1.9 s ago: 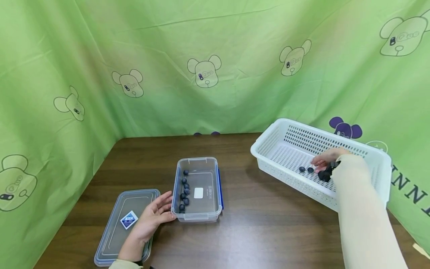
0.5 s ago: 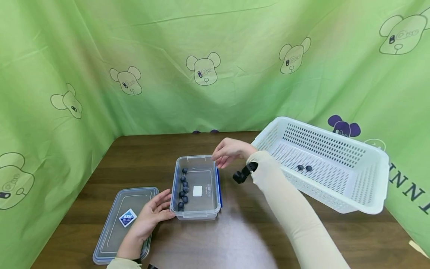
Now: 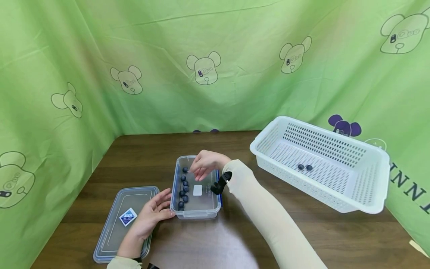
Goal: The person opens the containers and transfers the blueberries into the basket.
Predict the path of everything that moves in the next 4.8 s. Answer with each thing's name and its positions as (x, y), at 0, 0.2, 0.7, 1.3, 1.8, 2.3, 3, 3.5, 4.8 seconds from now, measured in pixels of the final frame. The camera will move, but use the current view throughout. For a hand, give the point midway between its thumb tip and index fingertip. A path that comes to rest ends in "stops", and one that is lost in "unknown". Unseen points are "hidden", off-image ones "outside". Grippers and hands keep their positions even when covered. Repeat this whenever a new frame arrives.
blueberry: (185, 183) (185, 183) (185, 183) (185, 184) (185, 183) (191, 171) (231, 148) (271, 142) (296, 162)
right hand: (202, 172) (198, 178) (192, 184) (195, 185) (195, 182) (202, 170) (241, 148) (280, 141) (315, 162)

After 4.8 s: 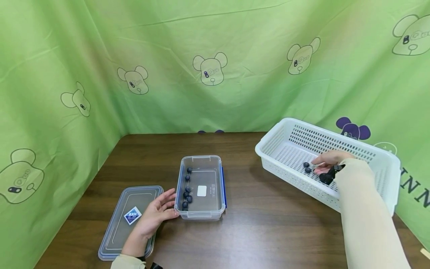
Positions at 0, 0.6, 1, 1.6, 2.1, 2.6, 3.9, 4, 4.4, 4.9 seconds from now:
blueberry: (187, 190) (187, 190) (187, 190) (187, 190) (187, 190) (187, 190) (188, 190) (189, 188) (193, 176) (212, 160)
right hand: (322, 165) (313, 145) (284, 136) (239, 149) (209, 170) (199, 183) (197, 189) (197, 187) (203, 176) (223, 160)

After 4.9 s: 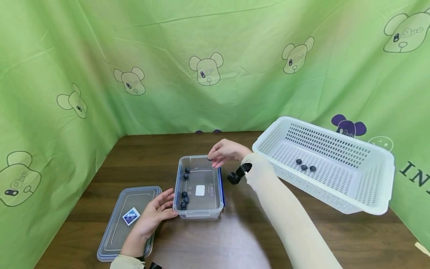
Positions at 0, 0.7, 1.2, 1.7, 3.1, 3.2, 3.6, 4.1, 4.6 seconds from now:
blueberry: (210, 159) (257, 138) (290, 142) hidden hidden hidden hidden (312, 165) (312, 165)
right hand: (220, 159) (266, 137) (301, 141) unknown

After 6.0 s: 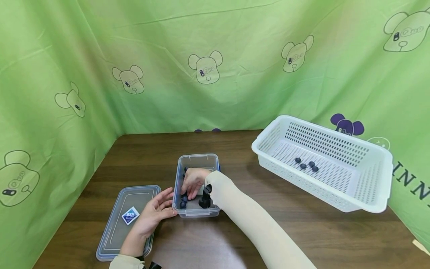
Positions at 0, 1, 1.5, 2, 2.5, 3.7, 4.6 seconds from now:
blueberry: (183, 194) (201, 167) (228, 152) (265, 144) (293, 144) (303, 161) (303, 161)
right hand: (194, 193) (212, 166) (239, 151) (276, 143) (304, 143) (317, 158) (277, 138)

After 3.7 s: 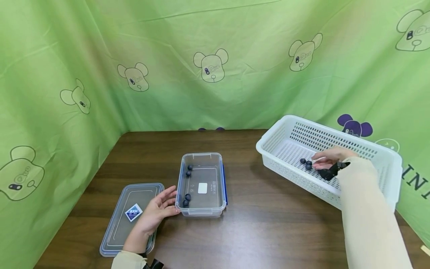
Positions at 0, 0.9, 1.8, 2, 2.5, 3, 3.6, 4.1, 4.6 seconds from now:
blueberry: (187, 197) (187, 197) (187, 197) (187, 197) (187, 197) (187, 197) (187, 195) (195, 177) (222, 156)
right hand: (323, 159) (282, 138) (223, 165) (212, 171) (201, 188) (199, 193) (197, 192) (206, 176) (233, 154)

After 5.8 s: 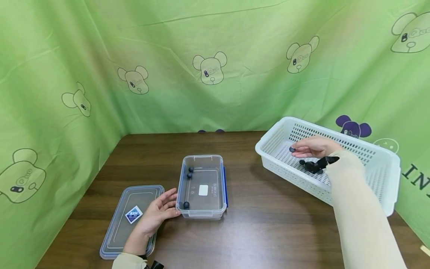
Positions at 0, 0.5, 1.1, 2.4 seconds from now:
blueberry: (292, 149) (303, 159) (290, 164) hidden
right hand: (304, 148) (314, 157) (315, 161) (259, 145)

